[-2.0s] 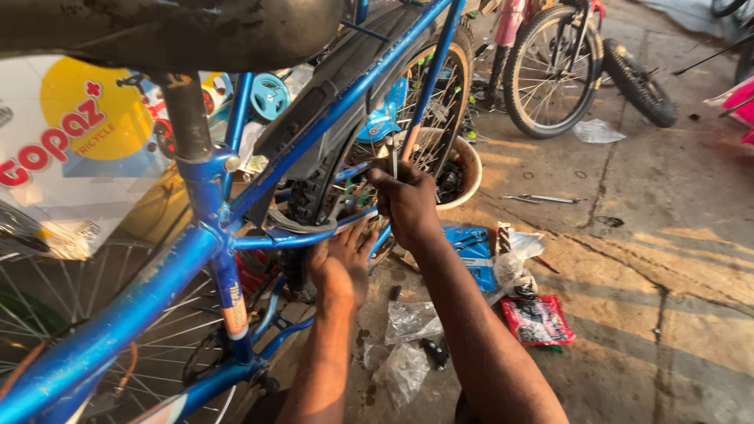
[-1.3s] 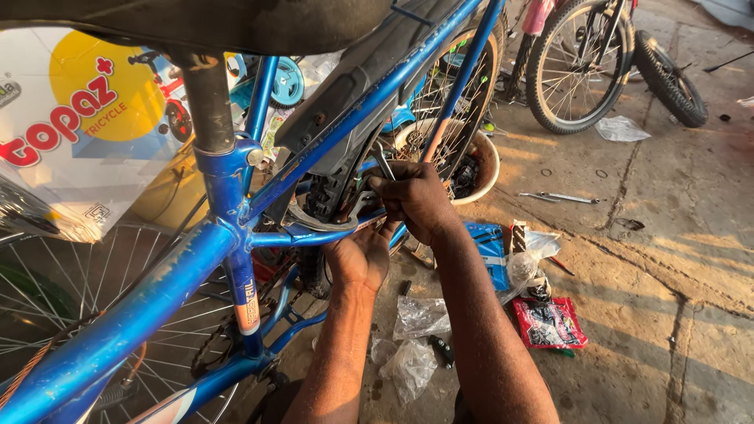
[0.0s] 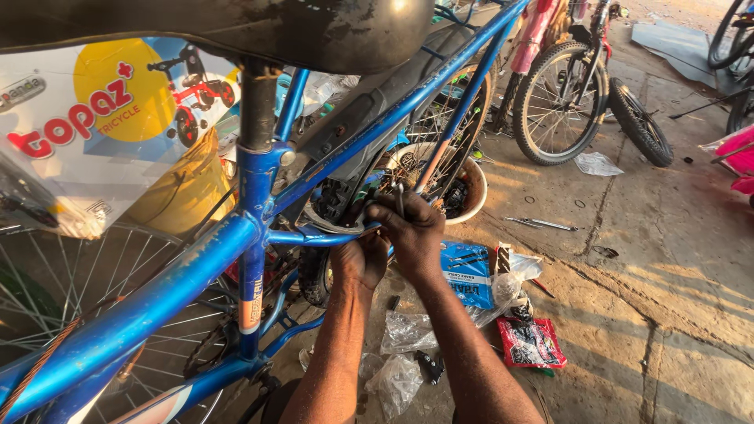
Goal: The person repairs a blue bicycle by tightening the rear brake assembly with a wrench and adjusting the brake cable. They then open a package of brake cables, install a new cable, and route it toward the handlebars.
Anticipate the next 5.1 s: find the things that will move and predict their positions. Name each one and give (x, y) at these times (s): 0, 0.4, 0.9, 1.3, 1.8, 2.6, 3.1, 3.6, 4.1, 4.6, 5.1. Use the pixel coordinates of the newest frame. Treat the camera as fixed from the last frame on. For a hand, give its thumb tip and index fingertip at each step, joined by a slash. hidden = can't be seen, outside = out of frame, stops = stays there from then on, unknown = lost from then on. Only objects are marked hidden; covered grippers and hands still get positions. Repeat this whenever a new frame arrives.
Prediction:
small silver wrench: (399, 200) (386, 216) (382, 210) (396, 232) (396, 236) (378, 219) (381, 212) (374, 212) (371, 208) (377, 207) (372, 204)
right hand: (373, 210)/(376, 200) (379, 218)/(380, 203) (377, 212)/(388, 222) (406, 235)/(396, 220) (405, 241)/(393, 223) (374, 218)/(384, 210) (371, 211)/(382, 213) (371, 216)/(385, 207) (370, 209)/(380, 201) (371, 210)/(385, 209) (368, 209)/(381, 202)

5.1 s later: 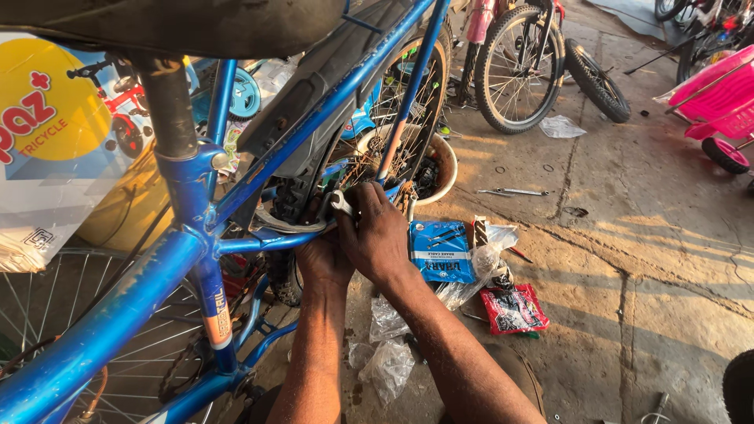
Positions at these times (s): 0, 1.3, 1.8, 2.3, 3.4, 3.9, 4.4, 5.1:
small silver wrench: (342, 204) (365, 198) (361, 201) (347, 203) (367, 203) (344, 200) (380, 193) (382, 189)
left hand: (310, 203)/(323, 195) (309, 217)/(329, 189) (310, 211)/(335, 189) (314, 216)/(334, 197) (315, 217)/(331, 194) (308, 218)/(333, 199) (305, 227)/(326, 203) (303, 227)/(334, 201)
right hand: (339, 209)/(351, 200) (338, 201)/(343, 197) (340, 202)/(345, 198) (339, 205)/(344, 199) (339, 207)/(342, 201) (339, 207)/(347, 208) (348, 202)/(357, 215) (340, 200)/(352, 209)

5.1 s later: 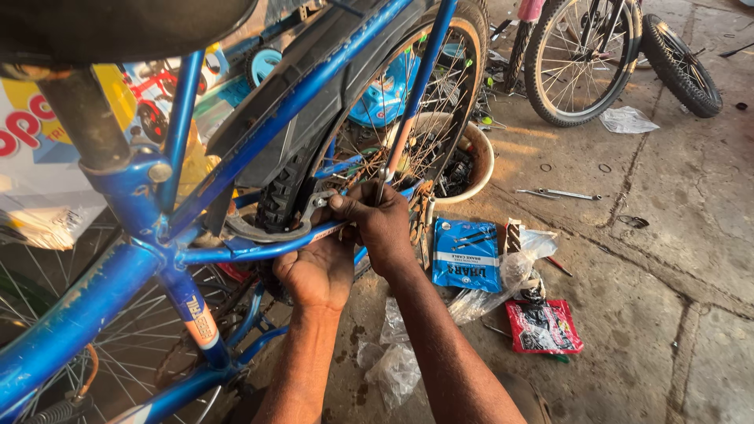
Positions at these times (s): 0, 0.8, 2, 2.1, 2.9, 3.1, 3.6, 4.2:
small silver wrench: (382, 186) (394, 191) (369, 194) (348, 210) (340, 202) (337, 204) (341, 202) (365, 226)
left hand: (292, 223)/(328, 196) (295, 214)/(321, 187) (300, 211)/(332, 198) (304, 213)/(332, 203) (304, 215)/(320, 195) (302, 216)/(318, 203) (312, 218)/(322, 205) (311, 229)/(329, 208)
right hand: (333, 196)/(347, 206) (373, 206)/(377, 208) (367, 207)/(357, 222) (363, 210)/(354, 223) (354, 205)/(347, 191) (341, 199)/(330, 188) (348, 197)/(341, 185) (354, 230)/(362, 232)

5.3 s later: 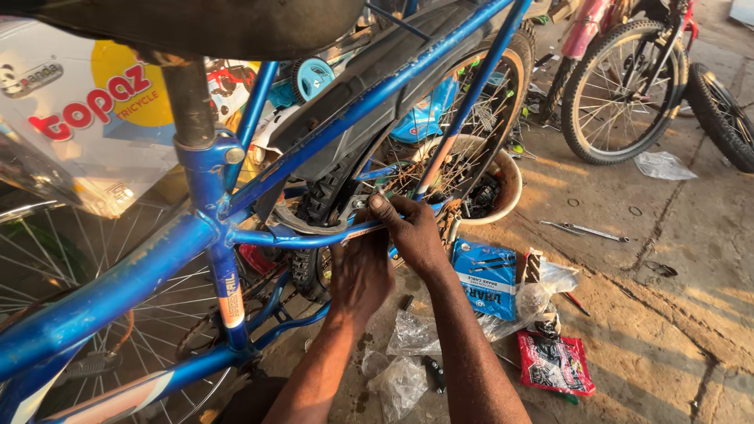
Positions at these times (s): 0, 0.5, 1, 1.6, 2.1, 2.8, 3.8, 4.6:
left hand: (383, 248)/(382, 216) (399, 279)/(372, 247) (390, 270)/(374, 263) (393, 275)/(380, 272) (392, 260)/(384, 257) (353, 225)/(353, 218) (335, 216)/(358, 202) (337, 215)/(362, 195)
right hand: (374, 200)/(369, 214) (373, 198)/(374, 214) (373, 197)/(375, 210) (381, 205)/(381, 225) (387, 204)/(390, 232) (395, 204)/(394, 234) (378, 212)/(374, 229) (390, 229)/(389, 229)

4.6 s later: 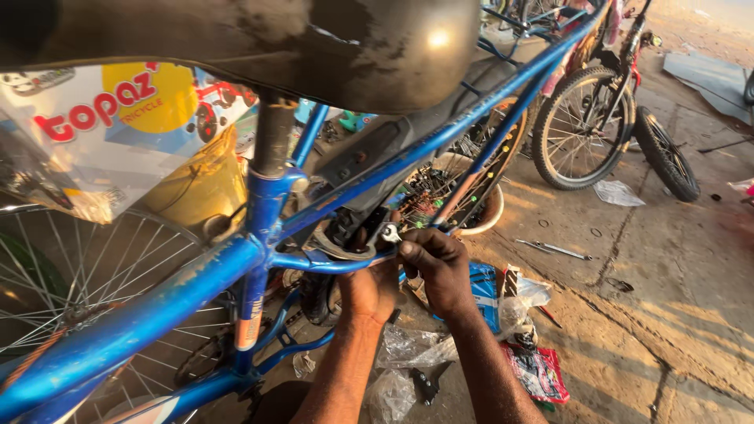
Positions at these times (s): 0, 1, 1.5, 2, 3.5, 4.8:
small silver wrench: (394, 236) (417, 223) (402, 225) (388, 250) (413, 226) (417, 229)
left hand: (358, 231)/(379, 213) (369, 235)/(374, 213) (371, 237)/(375, 222) (371, 239)/(373, 222) (373, 238)/(376, 226) (362, 246)/(377, 226)
right hand: (404, 245)/(402, 246) (430, 235)/(422, 219) (433, 221)/(406, 208) (414, 231)/(401, 222) (418, 224)/(414, 214) (394, 234)/(389, 232)

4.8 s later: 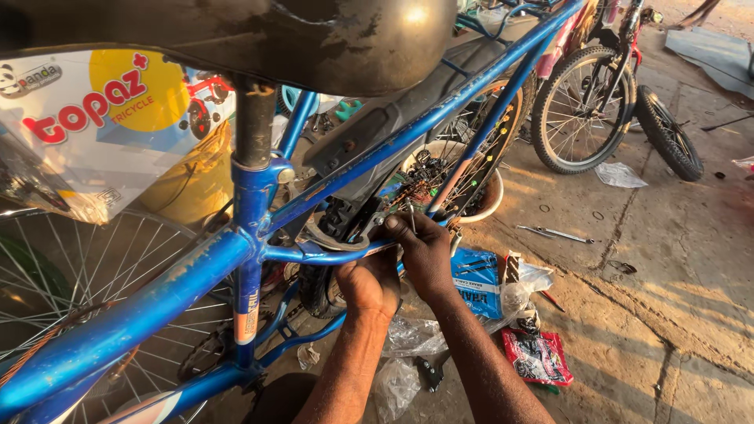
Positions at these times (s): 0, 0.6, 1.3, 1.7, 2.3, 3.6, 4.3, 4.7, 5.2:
small silver wrench: (412, 217) (406, 218) (415, 212) (411, 215) (393, 224) stops
right hand: (390, 223)/(385, 221) (385, 226)/(382, 215) (388, 221)/(383, 215) (388, 225)/(383, 211) (411, 225)/(407, 214) (407, 221)/(411, 210) (407, 230)/(412, 227) (401, 222)/(411, 211) (403, 226)/(410, 228)

